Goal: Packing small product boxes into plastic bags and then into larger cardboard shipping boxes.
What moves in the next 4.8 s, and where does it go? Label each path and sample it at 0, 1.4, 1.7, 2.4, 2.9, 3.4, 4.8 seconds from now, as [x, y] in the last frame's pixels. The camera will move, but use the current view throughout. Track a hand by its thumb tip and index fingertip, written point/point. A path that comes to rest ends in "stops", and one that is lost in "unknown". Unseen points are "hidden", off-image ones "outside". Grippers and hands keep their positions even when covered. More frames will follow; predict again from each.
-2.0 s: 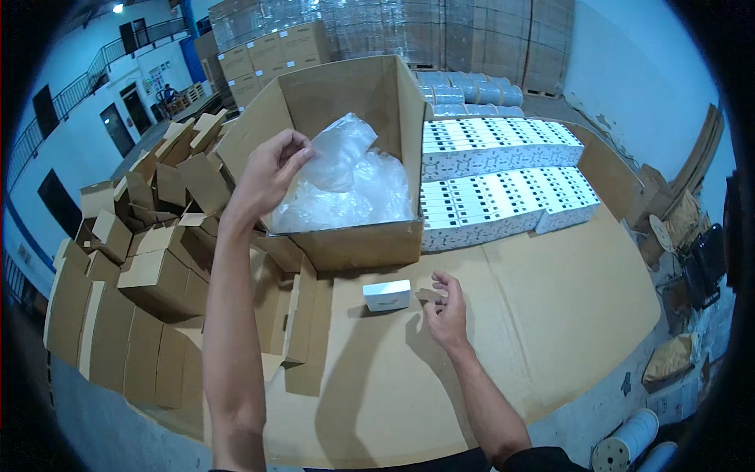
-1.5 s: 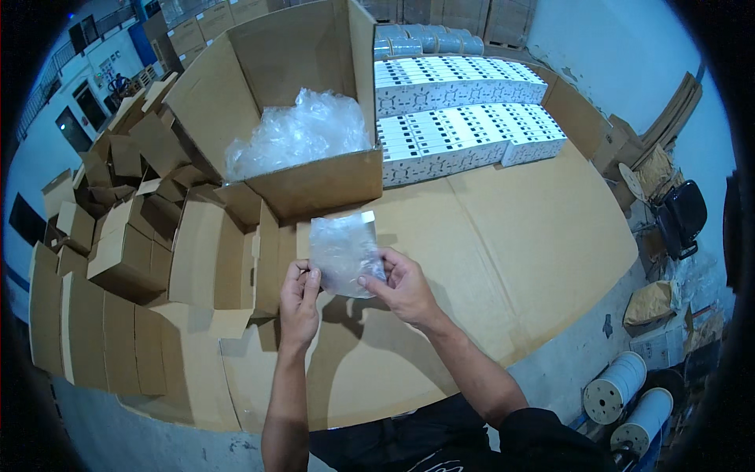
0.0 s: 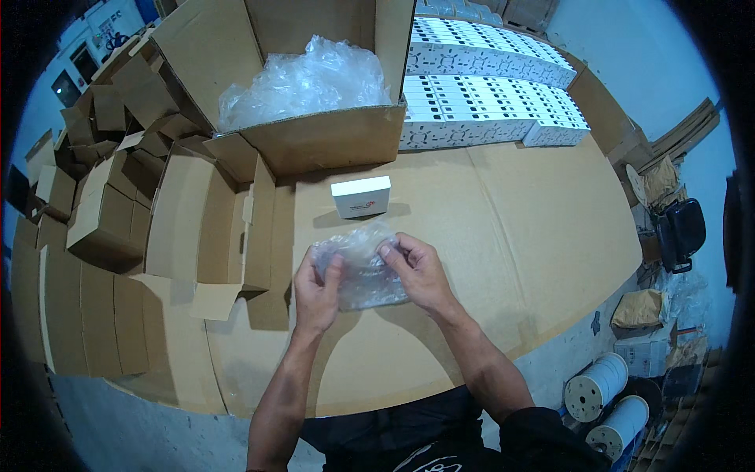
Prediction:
small white box with red logo: [361, 197] [361, 197] [361, 197] [361, 197] [361, 197] [362, 198] [380, 187]
left hand: [338, 252]/[338, 252] [377, 285]/[361, 254] [377, 279]/[359, 251] [372, 278]/[351, 253] [377, 291]/[356, 250] [372, 286]/[345, 242] [371, 287]/[341, 241]
right hand: [382, 249]/[380, 254] [413, 227]/[412, 216] [376, 248]/[374, 229] [367, 274]/[363, 251] [380, 258]/[356, 242] [387, 204]/[386, 171] [410, 203]/[420, 188]

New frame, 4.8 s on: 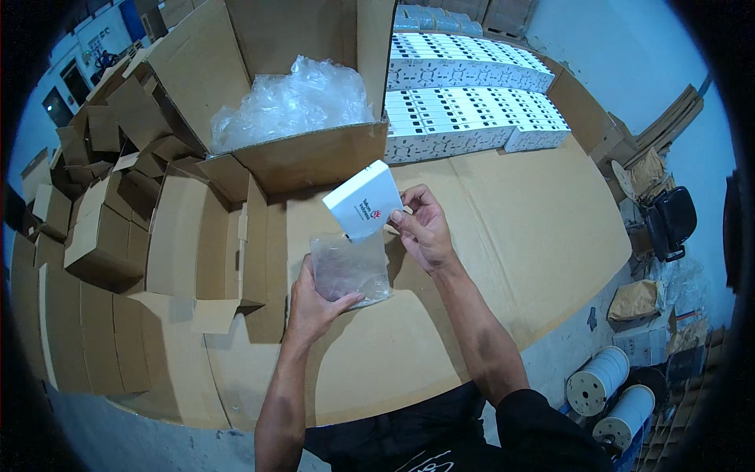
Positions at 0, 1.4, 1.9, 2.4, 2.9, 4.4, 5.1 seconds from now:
clear plastic bag: [352, 270] [347, 265] [353, 253] [349, 235] [345, 244] stops
small white box with red logo: [365, 202] [338, 242] [355, 259] [352, 241] [349, 247] stops
left hand: [362, 298]/[330, 256] [329, 252]/[323, 242] [318, 237]/[326, 227] [313, 237]/[319, 227] [338, 248]/[334, 234] [318, 249]/[297, 251] [346, 248]/[332, 225]
right hand: [394, 215]/[403, 201] [367, 230]/[363, 229] [374, 213]/[357, 210] [362, 242]/[360, 202] [360, 249]/[351, 231] [366, 239]/[359, 226] [368, 240]/[360, 221]

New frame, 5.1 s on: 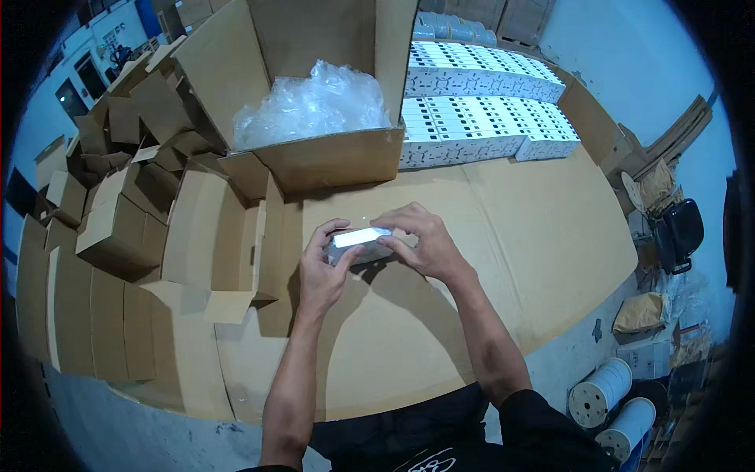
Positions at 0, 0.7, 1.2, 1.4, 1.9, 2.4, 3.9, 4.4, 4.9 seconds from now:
clear plastic bag: [360, 244] [265, 170] [240, 176] [244, 183] [243, 194] [247, 189] stops
small white box with red logo: [361, 245] [271, 173] [245, 177] [251, 183] [249, 194] stops
small white box with red logo: hidden hidden hidden hidden hidden hidden [534, 160] [443, 199] [367, 224]
left hand: [359, 248]/[348, 225] [356, 318]/[348, 294] [358, 314]/[351, 292] [360, 314]/[352, 291] [360, 314]/[352, 291] [354, 299]/[346, 279] [334, 238]/[331, 229] [353, 231]/[349, 221] [334, 218]/[344, 221]
right hand: [382, 241]/[375, 222] [307, 177]/[303, 152] [271, 172]/[263, 159] [273, 175]/[266, 166] [264, 183]/[271, 180] [288, 205]/[283, 186] [541, 167]/[539, 154] [459, 202]/[454, 185] [379, 235]/[370, 219]

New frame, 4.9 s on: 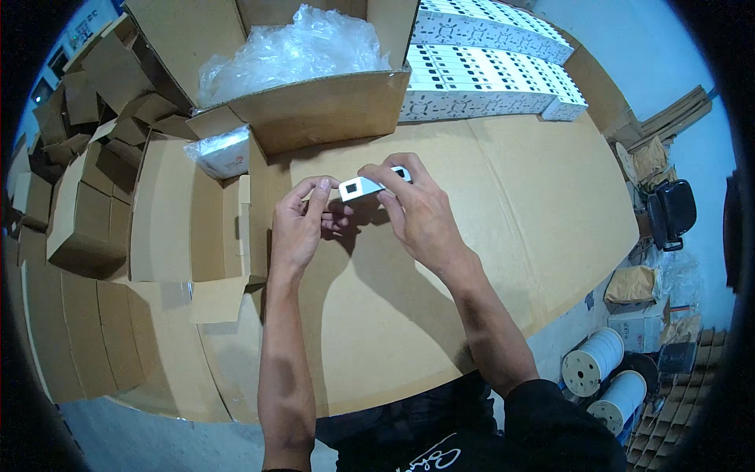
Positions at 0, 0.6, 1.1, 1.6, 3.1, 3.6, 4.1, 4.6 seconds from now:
small white box with red logo: [370, 186] [355, 171] [355, 180] stops
clear plastic bag: hidden hidden hidden hidden outside [357, 177] [347, 252] [367, 265]
left hand: [325, 180]/[336, 183] [333, 191]/[316, 167] [333, 203]/[321, 179] [320, 181]/[305, 165] outside [325, 195]/[314, 195] [322, 278]/[312, 283] [339, 254]/[326, 240]
right hand: [381, 198]/[369, 180] [380, 185]/[389, 165] [381, 193]/[384, 163] [403, 195]/[397, 166] [392, 186]/[386, 176] [391, 224]/[401, 200] [381, 224]/[381, 234] [385, 223]/[404, 242]

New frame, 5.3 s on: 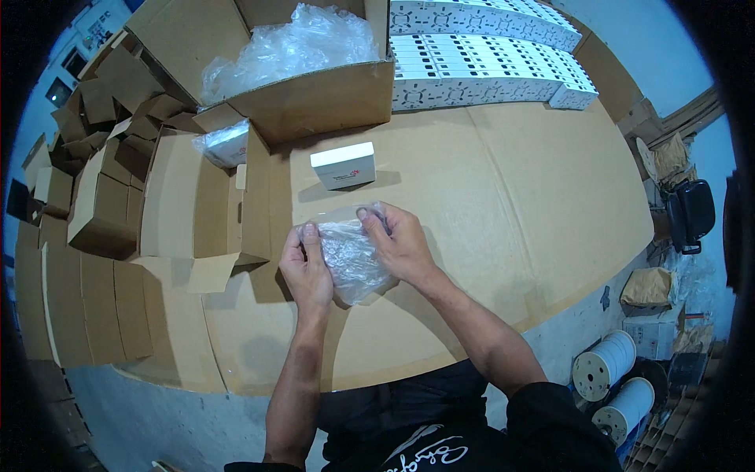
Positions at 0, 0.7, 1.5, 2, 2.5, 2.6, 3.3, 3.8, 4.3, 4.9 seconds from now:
small white box with red logo: [343, 166] [343, 166] [343, 166] [343, 166] [343, 166] [343, 166] [343, 166] [343, 166] [345, 166] [375, 127]
clear plastic bag: [352, 254] [348, 248] [345, 238] [355, 245] [363, 245] [357, 248] [367, 248] [356, 227] [351, 215] [353, 214]
left hand: [311, 224]/[323, 234] [298, 224]/[310, 228] [329, 233]/[313, 220] [358, 247]/[337, 223] [365, 253]/[346, 227] [362, 251]/[343, 226] [381, 268]/[348, 223] [374, 259]/[341, 216] [365, 245]/[333, 200] [366, 247]/[332, 202]
right hand: [360, 215]/[360, 224] [361, 231]/[373, 228] [370, 221]/[379, 229] [378, 214]/[379, 212] [379, 218]/[377, 201] [375, 225]/[373, 210] [353, 226]/[346, 221] [404, 145]/[393, 115] [370, 171]/[368, 134] [408, 146]/[417, 140]

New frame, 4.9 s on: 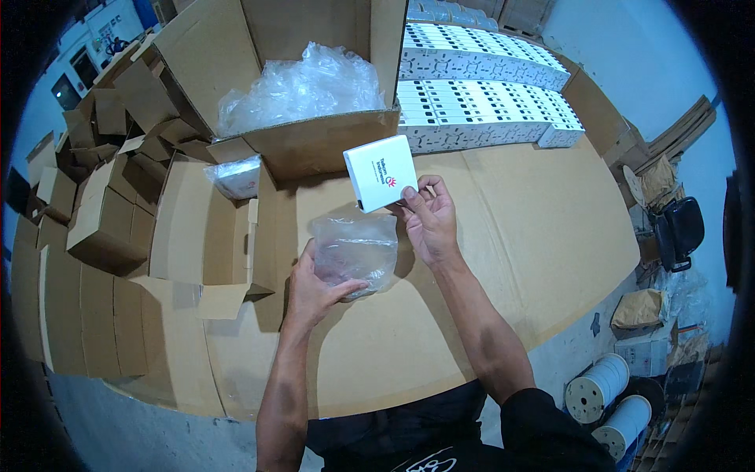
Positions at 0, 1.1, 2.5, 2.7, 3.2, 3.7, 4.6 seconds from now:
small white box with red logo: [381, 173] [358, 225] [348, 234] [348, 237] [355, 244] [351, 252] [353, 245]
clear plastic bag: [354, 251] [357, 257] [350, 244] [347, 235] [354, 238] stops
left hand: [366, 283]/[335, 239] [364, 279]/[338, 244] [306, 231]/[308, 217] [303, 234]/[306, 220] [314, 240]/[307, 232] [343, 242]/[307, 209] [330, 240]/[326, 238]
right hand: [407, 190]/[416, 184] [384, 211]/[393, 202] [377, 212]/[378, 208] [379, 214]/[378, 210] [383, 215]/[379, 205] [358, 245]/[355, 216] [368, 230]/[361, 226]

